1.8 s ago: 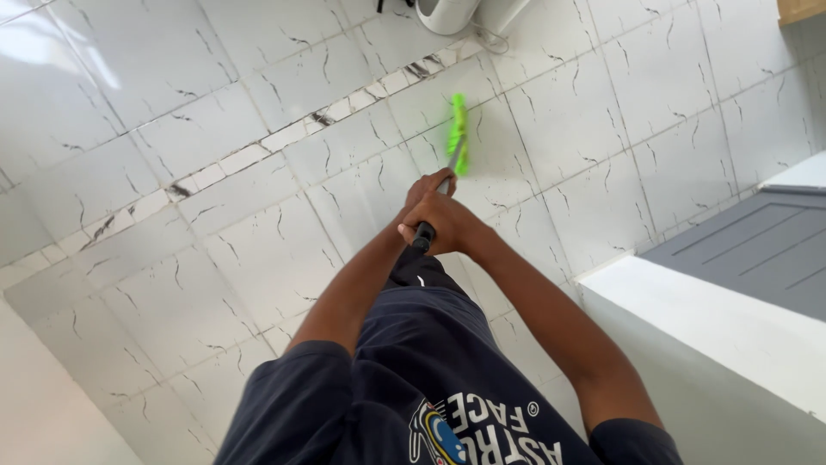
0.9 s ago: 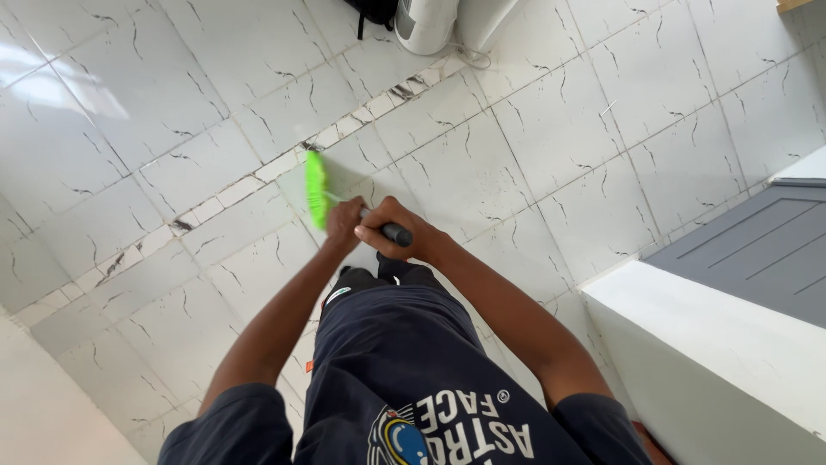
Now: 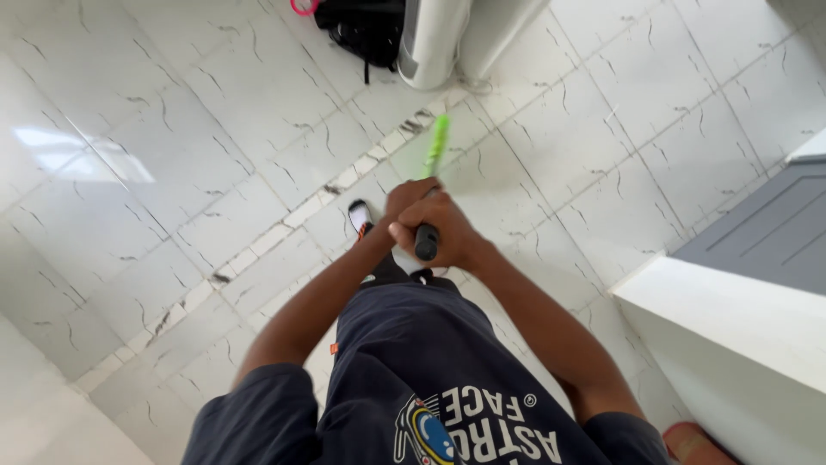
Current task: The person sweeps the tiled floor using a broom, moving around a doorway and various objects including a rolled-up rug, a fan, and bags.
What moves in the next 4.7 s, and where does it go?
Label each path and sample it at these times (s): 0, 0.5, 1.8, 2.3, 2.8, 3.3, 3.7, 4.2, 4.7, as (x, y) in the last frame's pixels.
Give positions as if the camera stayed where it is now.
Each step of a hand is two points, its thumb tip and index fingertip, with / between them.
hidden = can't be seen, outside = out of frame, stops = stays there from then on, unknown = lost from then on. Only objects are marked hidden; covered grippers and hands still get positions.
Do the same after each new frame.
green broom with grey handle: (430, 181) (333, 157) (305, 95) (377, 83) (437, 67) (424, 14) (373, 45) (426, 46) (495, 54)
left hand: (435, 200)/(436, 195) (359, 187)/(360, 177) (331, 129)/(329, 124) (401, 122)/(398, 118) (449, 119)/(451, 117) (421, 84)/(413, 88) (393, 89)/(387, 88) (444, 95)/(439, 96) (477, 90)/(494, 84)
right hand: (394, 229)/(415, 239) (345, 194)/(363, 201) (314, 108)/(331, 122) (359, 70)/(380, 92) (398, 62)/(413, 77) outside/(395, 25) (405, 2)/(421, 24) (447, 20)/(464, 37) (440, 54)/(435, 39)

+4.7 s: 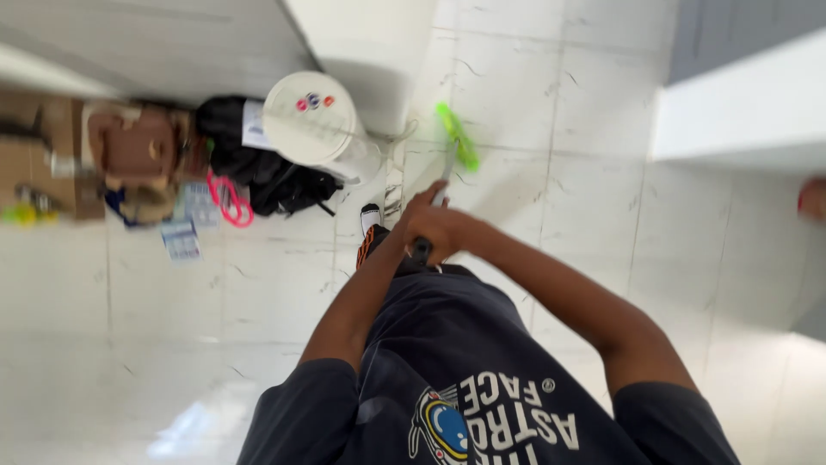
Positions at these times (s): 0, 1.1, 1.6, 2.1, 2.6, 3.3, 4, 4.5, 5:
green broom with grey handle: (441, 189) (463, 268) (445, 391) (440, 374) (502, 268) (511, 299) (513, 217) (578, 281) (589, 347)
left hand: (444, 202)/(449, 183) (465, 368)/(512, 335) outside (466, 425)/(452, 414) (525, 348)/(507, 330) (558, 318)/(544, 298) (535, 292)/(526, 273) (663, 337)/(653, 312) (632, 401)/(624, 388)
right hand: (425, 260)/(412, 254) (458, 260)/(463, 264) (420, 366)/(438, 357) (423, 337)/(428, 342) (473, 237)/(473, 238) (463, 294)/(471, 292) (475, 193)/(473, 190) (513, 263)/(517, 260) (541, 327)/(541, 326)

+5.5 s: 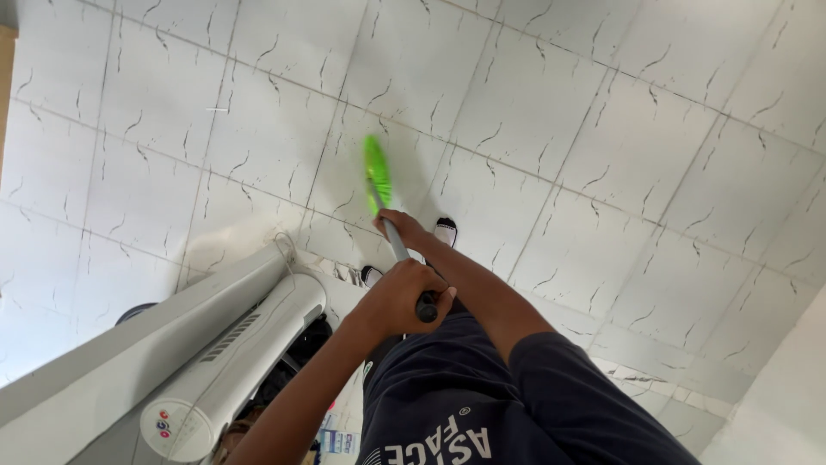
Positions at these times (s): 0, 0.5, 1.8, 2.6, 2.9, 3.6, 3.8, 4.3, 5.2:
green broom with grey handle: (390, 227) (429, 237) (298, 152) (428, 113) (370, 117) (419, 26) outside outside outside
left hand: (450, 295)/(424, 310) (454, 333)/(422, 345) (267, 193)/(240, 211) (406, 122)/(392, 136) (362, 120)/(337, 142) outside/(420, 16) outside outside outside
right hand: (374, 226)/(380, 229) (417, 229)/(427, 224) (318, 172)/(318, 169) (444, 135)/(441, 130) (387, 149)/(382, 145) (420, 88)/(417, 81) (517, 47)/(512, 45) (477, 61)/(475, 52) outside

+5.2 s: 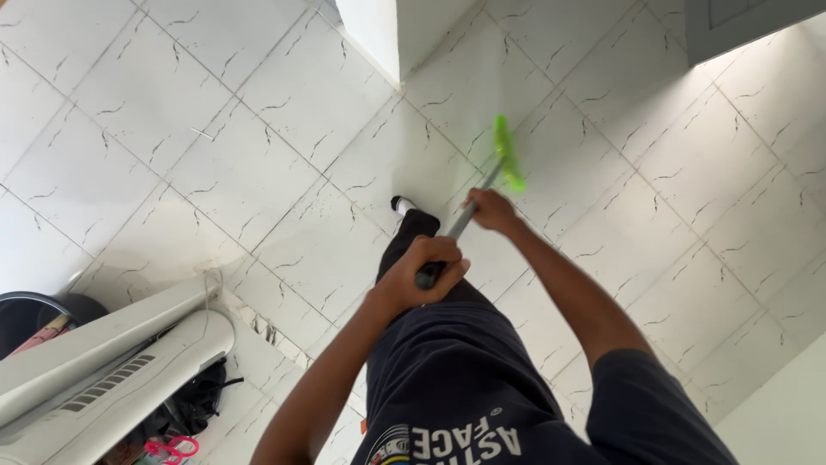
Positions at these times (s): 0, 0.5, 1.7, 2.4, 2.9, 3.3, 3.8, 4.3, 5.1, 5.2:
green broom with grey handle: (470, 209) (402, 155) outside outside outside (447, 65) (451, 81) (373, 113) (361, 143) (351, 147)
left hand: (467, 268)/(451, 278) (436, 175)/(420, 190) outside outside outside (491, 5)/(484, 43) (483, 51)/(490, 86) (405, 85)/(403, 122) (405, 101)/(415, 125) (392, 105)/(400, 135)
right hand: (463, 208)/(470, 209) (399, 175)/(398, 173) outside (516, 25)/(510, 21) (506, 37)/(494, 38) (449, 111)/(441, 108) (458, 108)/(453, 109) (378, 141)/(382, 139) (355, 161)/(365, 159) (345, 163)/(355, 160)

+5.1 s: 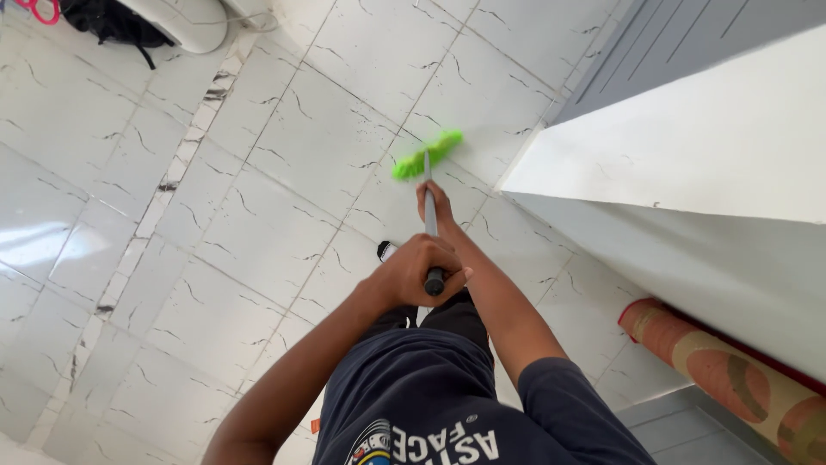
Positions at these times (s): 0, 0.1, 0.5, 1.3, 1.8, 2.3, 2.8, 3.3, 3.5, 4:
green broom with grey handle: (430, 204) (424, 197) (374, 234) (353, 281) (367, 229) (370, 149) (363, 240) (372, 211) (375, 174) (357, 147)
left hand: (467, 273)/(447, 286) (460, 268)/(434, 278) (384, 244)/(372, 230) (378, 266)/(366, 268) (383, 211)/(378, 214) (391, 126)/(381, 124) (388, 227)/(370, 226) (390, 202)/(379, 200) (399, 162)/(384, 157) (383, 141)/(376, 127)
right hand: (415, 184)/(420, 193) (411, 175)/(416, 183) (383, 237)/(366, 222) (360, 275)/(378, 263) (366, 239)/(383, 236) (363, 183)/(392, 174) (365, 232)/(394, 225) (362, 219)/(388, 219) (362, 196)/(390, 196) (330, 216)/(361, 205)

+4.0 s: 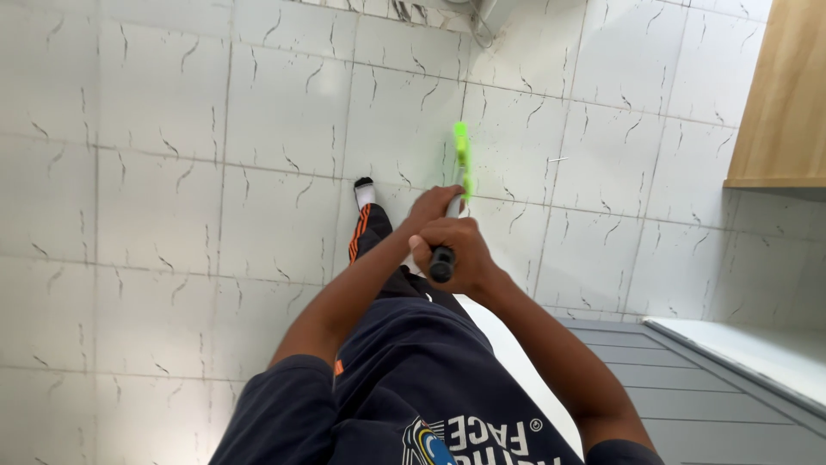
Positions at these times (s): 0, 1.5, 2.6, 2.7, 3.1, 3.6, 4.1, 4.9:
green broom with grey handle: (456, 204) (457, 95) (424, 37) (448, 32) (521, 20) outside outside outside
left hand: (456, 207)/(465, 195) (463, 136)/(468, 132) (414, 82)/(421, 74) (437, 84)/(445, 74) (517, 70)/(523, 68) (448, 11)/(455, 1) (418, 32)/(420, 26) (531, 14)/(550, 7)
right hand: (414, 239)/(434, 258) (399, 69)/(413, 85) outside outside outside outside outside outside

